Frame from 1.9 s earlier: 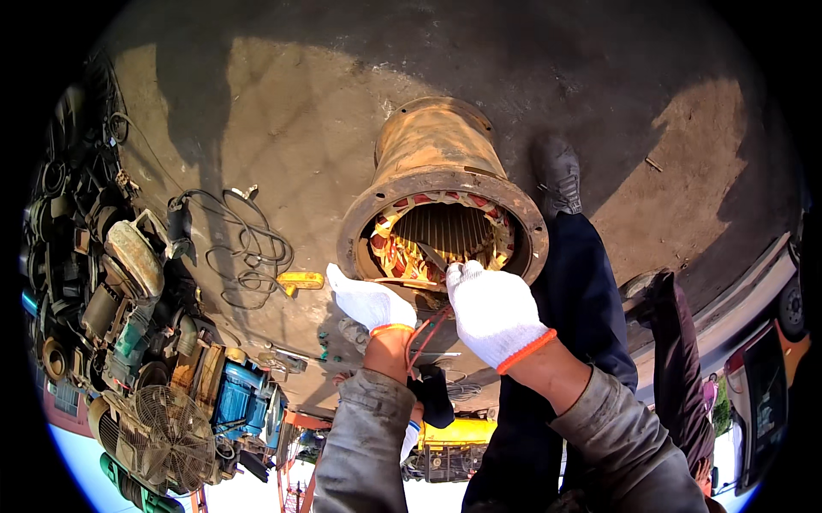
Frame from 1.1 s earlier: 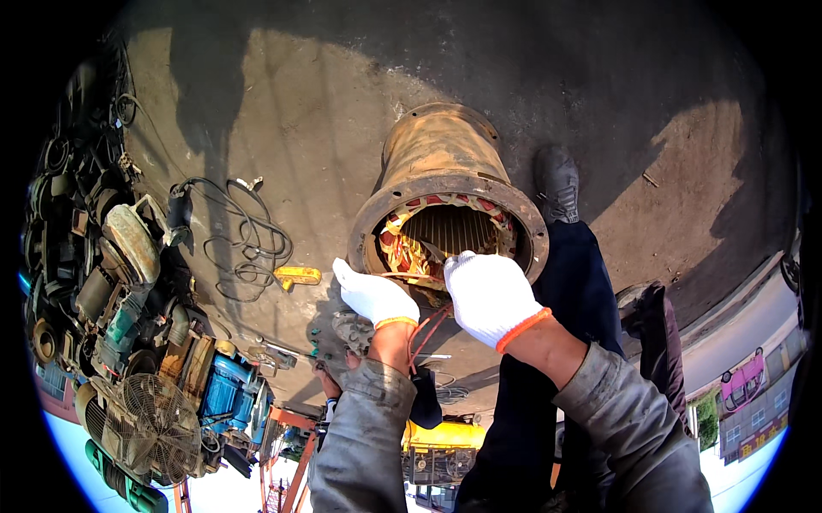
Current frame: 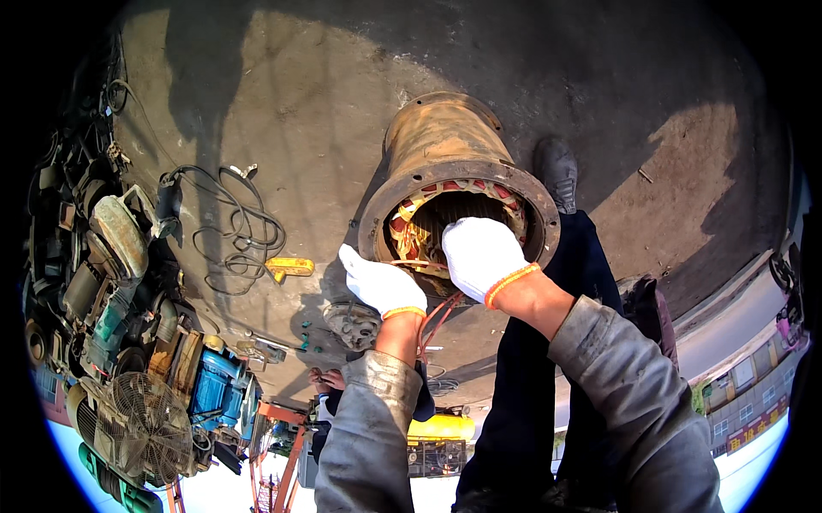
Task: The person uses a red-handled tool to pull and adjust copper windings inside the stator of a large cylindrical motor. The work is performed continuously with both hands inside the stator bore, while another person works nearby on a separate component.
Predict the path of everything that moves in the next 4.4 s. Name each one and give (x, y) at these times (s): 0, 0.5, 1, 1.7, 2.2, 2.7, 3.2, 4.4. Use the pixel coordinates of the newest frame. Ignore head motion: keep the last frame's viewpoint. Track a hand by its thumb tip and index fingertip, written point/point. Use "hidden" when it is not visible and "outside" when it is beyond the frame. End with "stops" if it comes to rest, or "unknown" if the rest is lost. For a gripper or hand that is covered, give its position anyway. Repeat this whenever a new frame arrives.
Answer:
rusty cylindrical motor stator: (453, 185) (439, 187) (435, 193) (439, 196) (439, 191) (439, 193) (447, 181) (441, 183)
thin metal-bladed hand tool: (434, 252) (430, 251) (425, 257) (429, 246) hidden hidden hidden (448, 236)
left hand: (333, 253)/(351, 241) (324, 253)/(337, 239) (322, 250)/(336, 235) (326, 252)/(343, 237) (326, 251)/(340, 243) (326, 256)/(343, 239) (327, 256)/(330, 240) (322, 152)/(331, 159)
right hand: (455, 268)/(456, 259) (447, 295)/(446, 274) (432, 284)/(434, 270) (443, 283)/(444, 269) (426, 246)/(429, 240) (427, 251)/(428, 245) (430, 226)/(430, 225) (451, 271)/(453, 268)

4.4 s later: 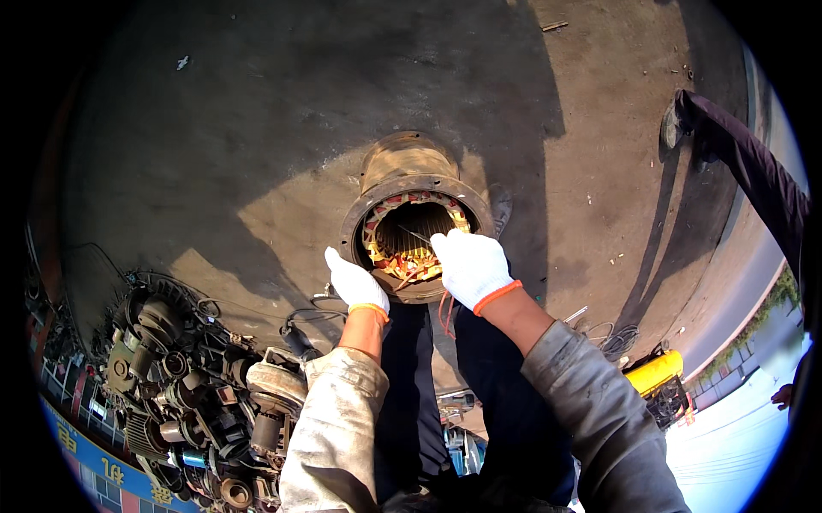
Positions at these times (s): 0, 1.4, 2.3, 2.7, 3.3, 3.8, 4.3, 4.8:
thin metal-bladed hand tool: (424, 239) (418, 258) hidden hidden hidden hidden (419, 250) (422, 266)
left hand: (325, 255)/(344, 249) (341, 263)/(356, 258) (338, 256)/(364, 248) (335, 258)/(360, 249) stops
right hand: (447, 258)/(447, 255) (429, 277)/(432, 272) (432, 262)/(428, 252) (427, 256)/(430, 257) (423, 253)/(427, 253) (422, 252)/(424, 251) (434, 265)/(437, 261) (439, 288)/(440, 279)

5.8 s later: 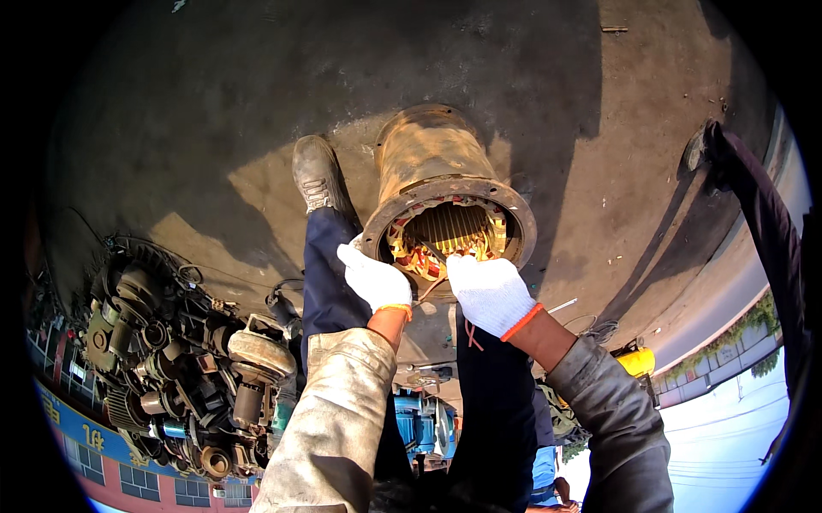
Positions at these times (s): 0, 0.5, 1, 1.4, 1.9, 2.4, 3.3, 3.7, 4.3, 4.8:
thin metal-bladed hand tool: (441, 256) (444, 263) (432, 253) (432, 250) (435, 247) hidden hidden (426, 238) (429, 243) (432, 248)
left hand: (339, 245)/(365, 235) (337, 246)/(360, 236) (336, 246)/(361, 236) (335, 247)/(360, 238) (335, 249)/(357, 237) (335, 249)/(344, 235) (330, 250)/(356, 235) (337, 249)/(344, 242) (332, 251)/(343, 239) (335, 247)/(344, 235)
right hand: (468, 287)/(466, 275) (471, 289)/(471, 277) (450, 277)/(452, 269) (441, 275)/(448, 269) (444, 267)/(448, 263) (441, 250)/(443, 245) (431, 243)/(433, 243) (439, 252)/(441, 251) (437, 252)/(436, 245) (449, 273)/(452, 266)

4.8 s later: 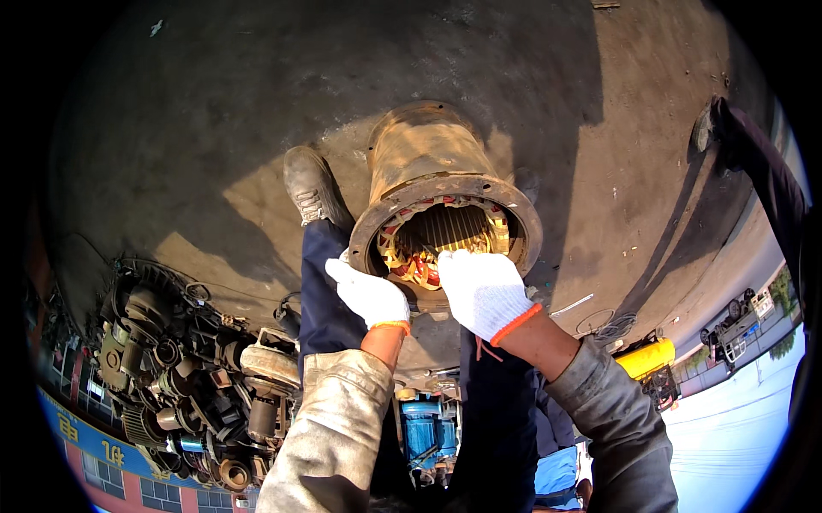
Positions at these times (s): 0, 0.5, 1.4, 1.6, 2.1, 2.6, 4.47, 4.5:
thin metal-bladed hand tool: (433, 254) hidden hidden hidden (431, 263) (423, 262) (415, 233) (415, 234)
left hand: (330, 258)/(342, 245) (330, 271)/(336, 261) (328, 263)/(320, 255) (322, 262)/(321, 251) (318, 208)/(347, 198) (312, 177)/(341, 187) (316, 185)/(333, 191) (320, 184)/(333, 192)
right hand: (452, 279)/(455, 272) (435, 276)/(438, 267) (409, 240)/(408, 239) (428, 251)/(430, 249) (446, 295)/(450, 291) (430, 294)/(436, 292) (415, 262)/(416, 260) (414, 259)/(414, 256)

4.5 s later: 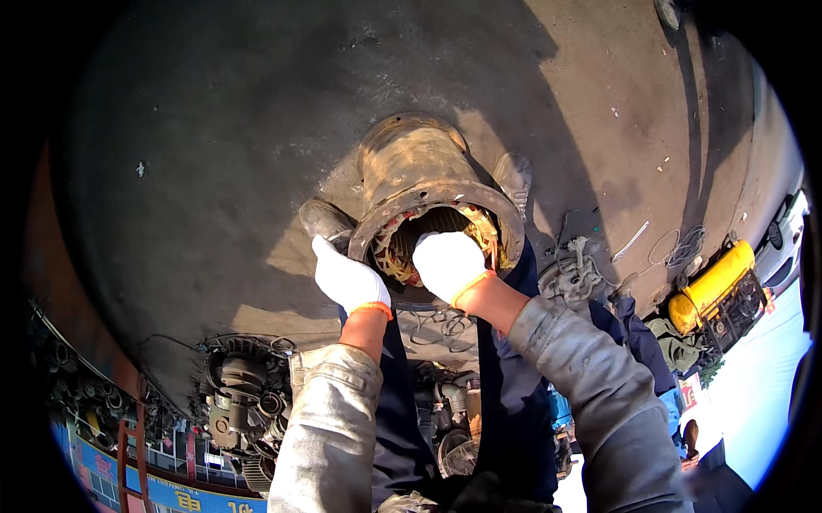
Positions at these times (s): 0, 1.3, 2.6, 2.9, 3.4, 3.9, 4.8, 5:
thin metal-bladed hand tool: (419, 245) hidden (417, 259) hidden hidden hidden (406, 256) (405, 256)
left hand: (317, 243)/(335, 241) (307, 246)/(332, 234) (303, 246)/(330, 233) (302, 243)/(327, 229) stops
right hand: (425, 267)/(426, 264) (422, 264)/(425, 260) (435, 281)/(441, 275) (421, 267)/(424, 260) (406, 248)/(409, 250) (409, 251)/(413, 248) (419, 282)/(425, 273) (411, 270)/(417, 267)

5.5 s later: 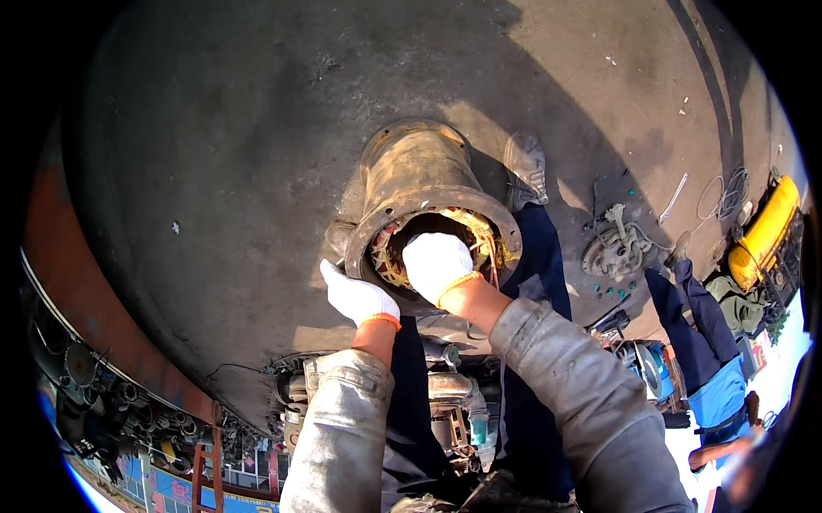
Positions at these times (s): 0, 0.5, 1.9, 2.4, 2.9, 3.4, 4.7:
rusty cylindrical motor stator: (426, 204) (416, 211) (420, 208) (418, 206) (409, 214) (407, 216) (379, 234)
thin metal-bladed hand tool: (411, 263) (410, 263) (430, 264) (427, 267) hidden hidden hidden
left hand: (319, 263)/(337, 255) (311, 274)/(333, 259) (316, 268)/(335, 255) (332, 273)/(346, 265) (352, 269)/(354, 261) (351, 264)/(360, 256) (339, 259)/(365, 258)
right hand: (415, 270)/(420, 267) (427, 288)/(432, 281) (447, 298)/(452, 290) (451, 292)/(456, 287) (460, 279)/(463, 273) (462, 274)/(467, 269) (479, 266)/(474, 259)

